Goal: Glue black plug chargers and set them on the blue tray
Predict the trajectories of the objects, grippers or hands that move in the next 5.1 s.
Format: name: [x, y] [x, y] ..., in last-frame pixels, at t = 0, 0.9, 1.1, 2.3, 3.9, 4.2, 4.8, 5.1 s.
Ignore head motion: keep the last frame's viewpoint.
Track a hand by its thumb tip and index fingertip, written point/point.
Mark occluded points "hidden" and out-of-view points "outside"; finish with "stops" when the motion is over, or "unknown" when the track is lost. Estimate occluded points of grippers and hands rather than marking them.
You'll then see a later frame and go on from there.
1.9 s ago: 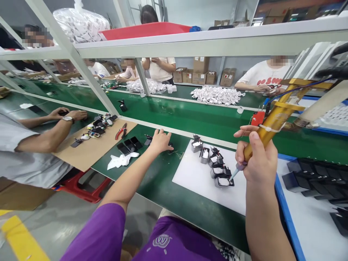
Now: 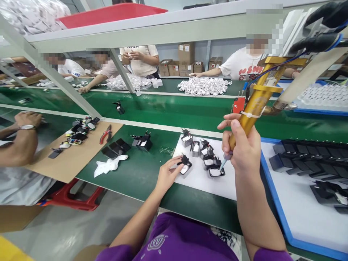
gold glue dispenser: [252, 110] [263, 113] [263, 112] [251, 111] hidden [291, 131] [291, 130] [294, 122]
black plug charger: [185, 167] [207, 177] [208, 177] [191, 172] [173, 169] [173, 171] [172, 172] [181, 172]
left hand: [182, 165]/[183, 163] [210, 186]/[207, 173] [210, 186]/[207, 172] [193, 176]/[191, 166] [174, 164]/[187, 167] [172, 171]/[187, 169] [172, 176]/[187, 160] [186, 180]/[186, 165]
right hand: [234, 119]/[227, 118] [230, 128]/[223, 136] [229, 128]/[220, 133] [235, 123]/[224, 122] unknown

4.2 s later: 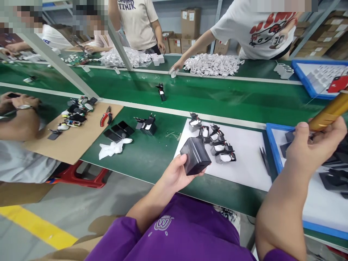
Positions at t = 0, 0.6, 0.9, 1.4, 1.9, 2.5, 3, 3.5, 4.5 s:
gold glue dispenser: [332, 113] [332, 111] [338, 102] [341, 93] outside stops
black plug charger: [195, 155] [193, 156] [196, 156] [189, 154] [189, 154] [185, 153] [186, 152] [184, 154] [185, 151]
left hand: [187, 155]/[201, 153] [188, 160]/[199, 144] [197, 164]/[196, 150] [191, 157]/[190, 149] unknown
right hand: [293, 131]/[331, 115] [290, 133]/[331, 115] [290, 129]/[330, 115] [289, 122]/[335, 115] [189, 159]/[187, 141] [184, 157]/[181, 154] [185, 156]/[184, 147] [187, 159]/[183, 144] [184, 160]/[185, 143]

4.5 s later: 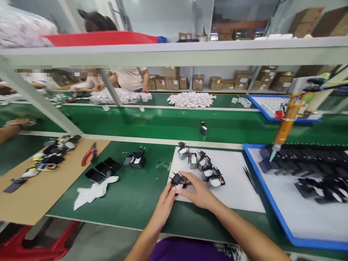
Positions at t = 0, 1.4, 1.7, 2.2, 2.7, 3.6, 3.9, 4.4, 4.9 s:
black plug charger: [209, 173] [209, 173] [209, 173] [209, 173] [209, 173] [206, 160] [203, 157] [211, 170] [215, 175]
black plug charger: [216, 181] [216, 181] [216, 181] [216, 181] [216, 181] [213, 166] [210, 164] [221, 172] [222, 172]
black plug charger: [179, 183] [227, 192] [228, 193] [229, 195] [228, 192] [226, 170] [222, 166] [232, 175] [230, 168]
black plug charger: [203, 128] [220, 123] [174, 128] [158, 165] [161, 163] stops
right hand: [180, 194]/[178, 174] [219, 194]/[231, 179] [220, 196]/[231, 179] [222, 199]/[233, 181] [221, 193]/[232, 177] [218, 178]/[222, 160] [218, 176]/[225, 153] [222, 178]/[237, 164] [219, 179]/[234, 158]

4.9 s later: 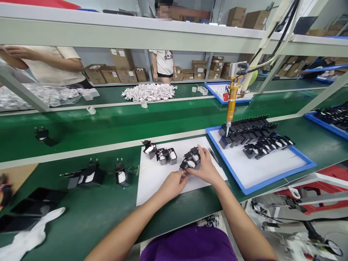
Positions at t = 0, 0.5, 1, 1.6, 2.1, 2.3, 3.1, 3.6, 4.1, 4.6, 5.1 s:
black plug charger: [150, 149] [150, 149] [150, 149] [150, 149] [150, 149] [150, 149] [150, 152] [161, 157] [164, 157] [165, 157] [172, 157]
black plug charger: [162, 156] [162, 156] [162, 156] [162, 156] [162, 156] [162, 156] [159, 159] [166, 155] [168, 155] [167, 154] [173, 153]
black plug charger: [185, 166] [187, 164] [184, 161] [267, 168] [285, 150] [284, 159] stops
black plug charger: [191, 161] [191, 158] [188, 157] [273, 165] [291, 148] [290, 157] stops
black plug charger: [196, 155] [195, 151] [194, 150] [288, 158] [302, 144] [302, 152] stops
left hand: [186, 178]/[189, 177] [180, 174]/[176, 180] [179, 169]/[179, 159] [186, 169]/[185, 164] [185, 166]/[183, 165] [185, 169]/[185, 167] [150, 160]/[143, 142] [164, 164]/[152, 145] [159, 172]/[153, 147] [157, 147]/[165, 148] [155, 146]/[167, 150]
right hand: [189, 169]/[198, 146] [188, 171]/[195, 143] [185, 170]/[191, 143] [261, 170]/[277, 151] [280, 154]/[299, 140] [291, 151]/[312, 138] [161, 168]/[165, 147] [169, 159]/[170, 147] [163, 165]/[174, 144] [166, 165]/[169, 147] [170, 163]/[172, 149]

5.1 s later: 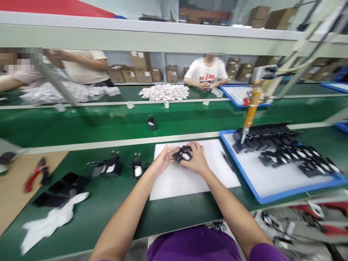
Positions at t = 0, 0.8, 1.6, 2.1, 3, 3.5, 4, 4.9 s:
gold glue dispenser: [252, 109] [252, 109] [252, 109] [252, 109] [222, 117] [213, 112] stops
black plug charger: [184, 155] [287, 166] [286, 169] [267, 160] stops
black plug charger: [186, 152] [294, 166] [293, 168] [288, 166] [275, 160] stops
black plug charger: [189, 149] [301, 167] [301, 167] [296, 165] [282, 159] stops
black plug charger: [152, 123] [152, 123] [152, 123] [175, 121] [180, 176] [178, 173] [186, 174] [194, 173]
left hand: [169, 143]/[180, 149] [180, 145]/[182, 150] [182, 152]/[182, 154] [184, 127]/[172, 117] [183, 188]/[187, 165] [179, 177]/[178, 169] [192, 180]/[188, 168] [198, 179]/[193, 170]
right hand: [182, 161]/[184, 148] [284, 171]/[291, 159] [283, 172]/[299, 158] [261, 131]/[263, 122] [209, 135]/[209, 124] [202, 125]/[196, 118] [200, 128]/[191, 128] [201, 127]/[193, 126]

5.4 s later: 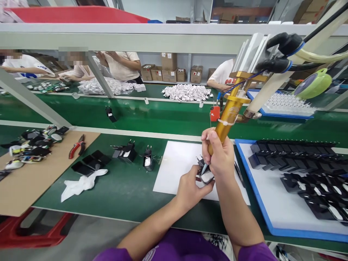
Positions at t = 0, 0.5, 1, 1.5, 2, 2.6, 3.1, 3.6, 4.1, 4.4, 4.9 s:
black plug charger: [148, 160] [148, 160] [148, 160] [162, 171] [195, 184] [199, 183] [207, 181] [196, 179] [192, 171] [202, 154] [204, 149]
black plug charger: [206, 174] [191, 162] [190, 162] [190, 162] [190, 162] [190, 162] [190, 162] [190, 162] [191, 161] [201, 147] [199, 142]
left hand: [210, 181]/[204, 173] [195, 171]/[192, 161] [153, 167]/[142, 156] [167, 176]/[164, 170] [196, 191]/[196, 175] [202, 190]/[199, 178] [211, 186]/[204, 177] [197, 183]/[195, 174] [197, 178]/[192, 154] [205, 163]/[202, 141] [170, 121]/[161, 115]
right hand: [211, 131]/[205, 139] [220, 128]/[208, 125] [219, 129]/[208, 123] [215, 135]/[205, 132] [213, 135]/[204, 140] [213, 134]/[202, 134] [213, 135]/[204, 140] [221, 127]/[209, 128] [218, 127]/[211, 129] [218, 127]/[212, 129] [215, 128]/[210, 128]

